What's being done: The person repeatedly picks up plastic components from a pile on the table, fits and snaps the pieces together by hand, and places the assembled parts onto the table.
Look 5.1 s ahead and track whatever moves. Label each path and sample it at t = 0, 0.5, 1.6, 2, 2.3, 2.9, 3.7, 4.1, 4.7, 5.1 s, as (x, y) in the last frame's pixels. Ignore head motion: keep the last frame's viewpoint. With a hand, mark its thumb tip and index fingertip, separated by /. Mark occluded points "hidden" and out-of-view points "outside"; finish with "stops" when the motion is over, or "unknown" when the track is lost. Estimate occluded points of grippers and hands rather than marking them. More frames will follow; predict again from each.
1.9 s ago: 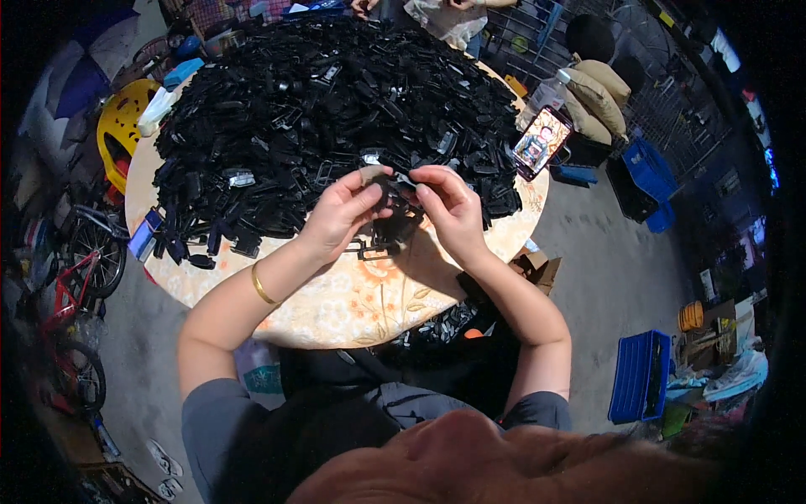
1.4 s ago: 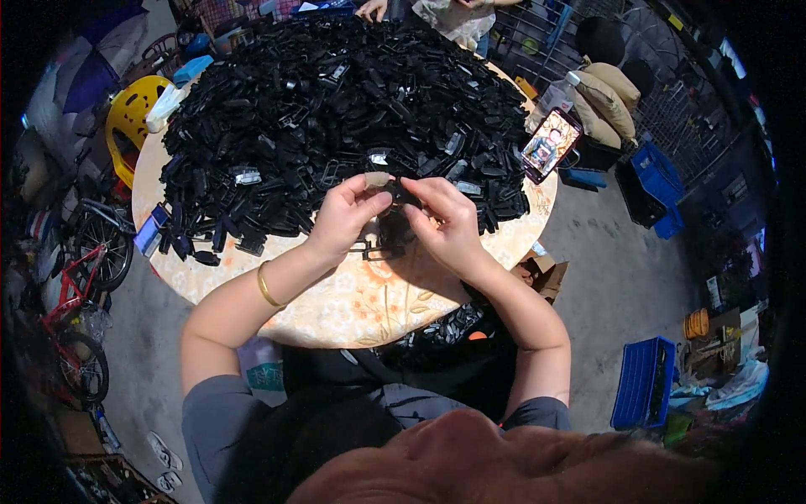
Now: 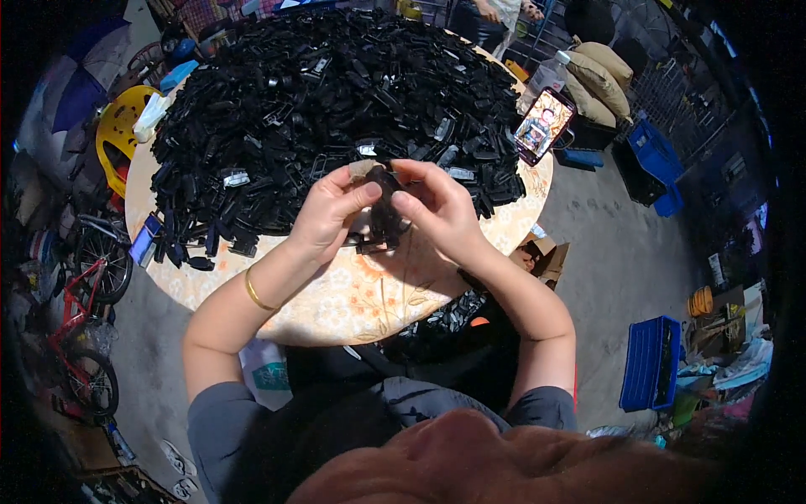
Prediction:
black plastic buckle: (384, 189) (408, 239) hidden hidden hidden hidden hidden hidden hidden hidden
black plastic buckle: hidden hidden (404, 210) (369, 181) (376, 174) (393, 196) (400, 206) (402, 202) (420, 290) (415, 293)
left hand: (374, 184)/(382, 170) (403, 252)/(416, 232) (390, 223)/(393, 199) (376, 190)/(375, 176) (369, 183)/(371, 163) (387, 200)/(397, 186) (394, 215)/(402, 203) (386, 206)/(398, 190) (405, 288)/(408, 271) (391, 225)/(395, 205)
right hand: (396, 197)/(391, 171) (431, 247)/(427, 232) (411, 221)/(418, 207) (384, 262)/(389, 248) (399, 238)/(405, 230) (413, 207)/(403, 179) (408, 227)/(403, 198) (406, 213)/(392, 214) (401, 247)/(403, 223) (421, 213)/(415, 189)

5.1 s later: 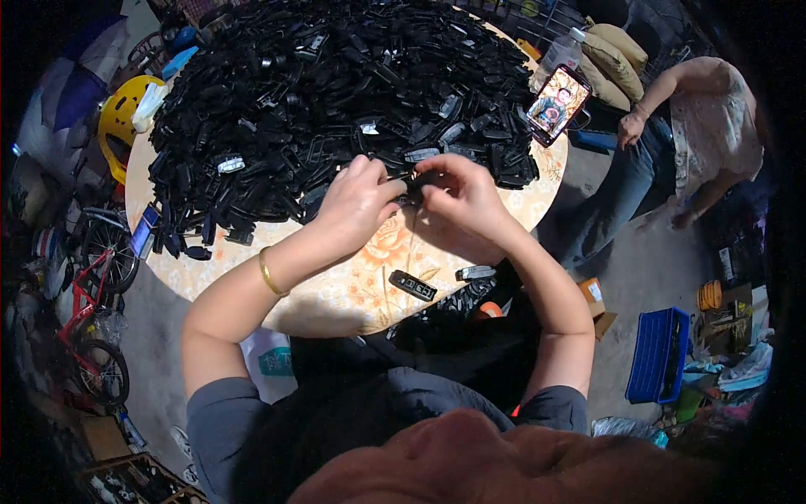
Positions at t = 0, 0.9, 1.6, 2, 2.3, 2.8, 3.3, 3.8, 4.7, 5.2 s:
black plastic buckle: (416, 188) (396, 184) (400, 180) (396, 185) (392, 187) (382, 168) (391, 183) (405, 272) stops
black plastic buckle: hidden hidden hidden hidden hidden hidden hidden (426, 188) (352, 165) (394, 182)
left hand: (393, 209)/(397, 187) (390, 193)/(404, 179) (387, 184)/(396, 167) (387, 187)/(395, 178) (385, 188)/(393, 180) (380, 167)/(391, 154) (382, 184)/(400, 167) (410, 240)/(411, 219) (349, 140)/(362, 139) (386, 190)/(394, 167)
right hand: (425, 196)/(418, 171) (420, 199)/(409, 168) (423, 196)/(413, 166) (419, 204)/(404, 177) (416, 205)/(400, 177) (399, 190)/(395, 150) (401, 198)/(386, 207) (437, 198)/(433, 179) (396, 208)/(387, 184) (415, 180)/(414, 168)

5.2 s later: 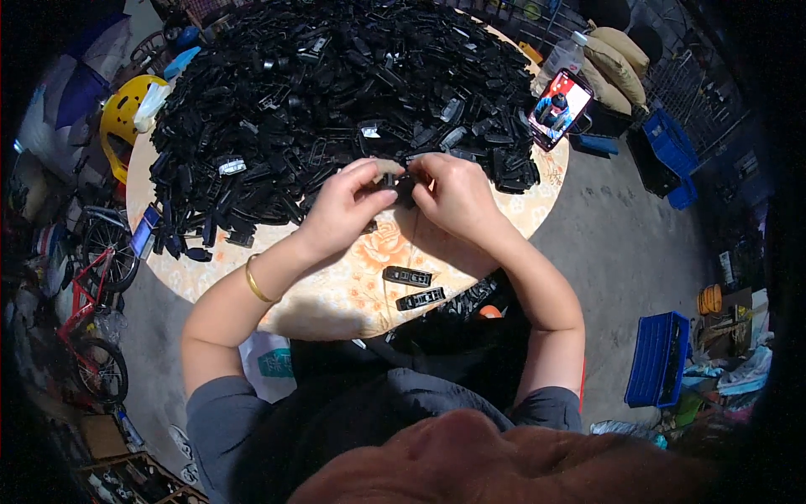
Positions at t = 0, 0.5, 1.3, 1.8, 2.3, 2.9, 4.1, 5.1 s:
black plastic buckle: (397, 185) (384, 175) (393, 180) (390, 186) (386, 170) (401, 198) (413, 260) (413, 260)
black plastic buckle: hidden hidden hidden hidden hidden hidden (359, 153) (400, 172)
left hand: (389, 193)/(398, 170) (383, 181)/(392, 159) (385, 183)/(391, 158) (386, 188)/(392, 170) (379, 170)/(386, 152) (397, 213)/(411, 191) (357, 147)/(366, 134) (388, 175)/(396, 157)
right hand: (418, 184)/(417, 172) (398, 195)/(396, 164) (411, 197)/(404, 163) (412, 204)/(397, 173) (396, 190)/(402, 147) (420, 207)/(406, 182) (390, 206)/(377, 173) (413, 178)/(403, 155)

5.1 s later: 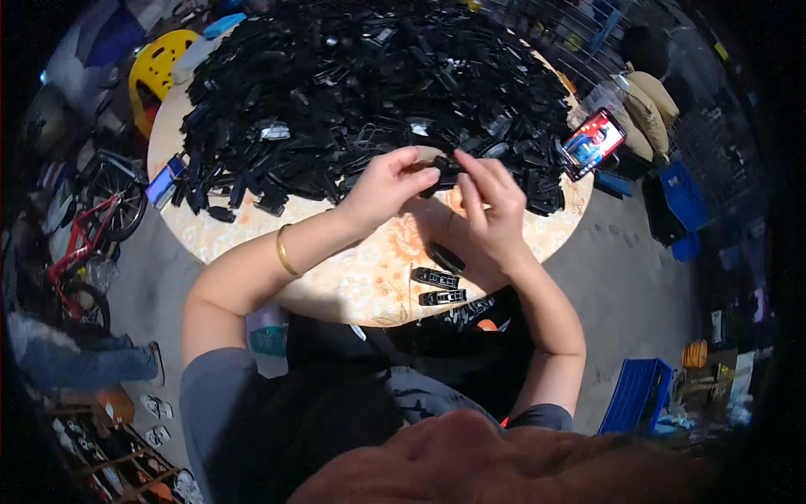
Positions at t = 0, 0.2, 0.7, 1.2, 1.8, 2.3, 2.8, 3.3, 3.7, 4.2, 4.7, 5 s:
black plastic buckle: (445, 173) (442, 174) (459, 175) (444, 174) (445, 179) (438, 191) (435, 176) (445, 181) (450, 229) (454, 274) stops
black plastic buckle: hidden hidden hidden hidden hidden hidden hidden hidden (437, 174) (425, 166) (389, 140) (394, 136)
left hand: (433, 174)/(442, 158) (445, 176)/(454, 162) (456, 184)/(472, 164) (432, 179)/(444, 164) (433, 187)/(445, 172) (423, 190)/(437, 178) (419, 175)/(431, 164) (429, 180)/(445, 163) (449, 266)/(477, 237) (421, 172)/(419, 160) (380, 120)/(390, 120) (377, 120)/(390, 121)
right hand: (457, 181)/(452, 157) (466, 181)/(461, 160) (438, 214)/(431, 196) (457, 183)/(455, 161) (459, 195)/(459, 172) (451, 200)/(445, 179) (434, 193)/(436, 162) (444, 199)/(423, 199) (447, 184)/(445, 170) (425, 189)/(435, 168) (421, 194)/(406, 152) (420, 191)/(415, 146)

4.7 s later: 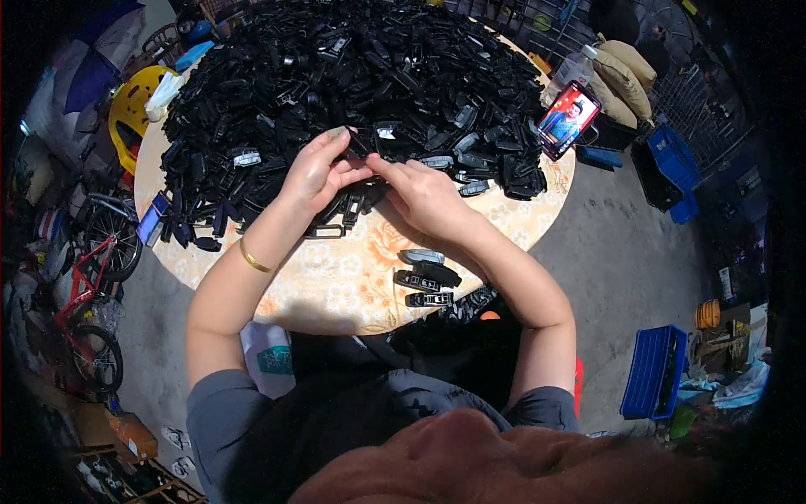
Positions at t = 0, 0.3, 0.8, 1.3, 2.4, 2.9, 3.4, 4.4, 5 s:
black plastic buckle: (358, 149) (361, 144) (389, 162) (391, 160) (389, 163) (392, 168) (388, 206) (382, 271) (382, 271)
left hand: (345, 130)/(355, 128) (343, 131)/(356, 130) (376, 162)/(388, 149) (388, 172)/(395, 160) (382, 170)/(390, 159) (388, 173)/(401, 161) (403, 257)/(406, 229) (387, 171)/(390, 156) (384, 169)/(388, 152)
right hand: (397, 197)/(375, 158) (395, 194)/(381, 150) (412, 153)/(401, 143) (402, 166)/(400, 149) (398, 175)/(393, 159) (402, 185)/(384, 195) (392, 214)/(382, 196) (413, 167)/(408, 147) (408, 179)/(402, 155)

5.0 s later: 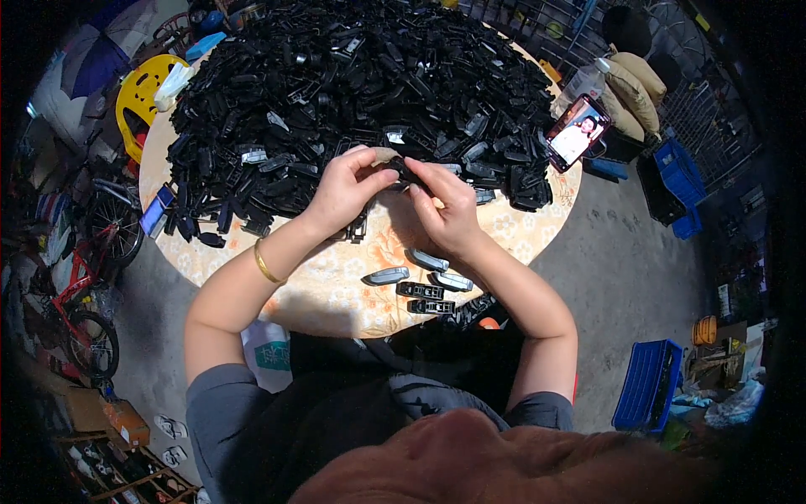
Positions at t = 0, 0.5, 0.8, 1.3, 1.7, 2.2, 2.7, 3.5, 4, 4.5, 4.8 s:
black plastic buckle: (399, 171) (396, 173) (397, 163) (404, 181) (408, 269) (408, 269) (408, 269) (408, 269) (408, 269) (408, 269) hidden
black plastic buckle: hidden hidden hidden hidden hidden (389, 182) (402, 167) (389, 176) (397, 161) (405, 195) hidden
black plastic buckle frame: hidden hidden hidden hidden hidden (382, 223) (382, 223) (382, 223) (382, 223) (382, 223) (367, 229)
left hand: (393, 175)/(397, 158) (394, 176)/(400, 169) (392, 161)/(399, 151) (396, 186)/(406, 171) (409, 235)/(409, 224) (381, 186)/(383, 171) (395, 176)/(403, 156) (387, 182)/(393, 171) (391, 158)/(396, 143) (395, 202)/(411, 186) (418, 291)/(430, 277)
right hand: (416, 186)/(411, 162) (408, 189)/(401, 162) (409, 174)/(407, 150) (403, 204)/(392, 192) (408, 204)/(400, 184) (407, 201)/(399, 181) (416, 178)/(414, 157) (412, 191)/(404, 170) (413, 168)/(406, 149) (396, 218)/(388, 209) (392, 247)/(377, 228)

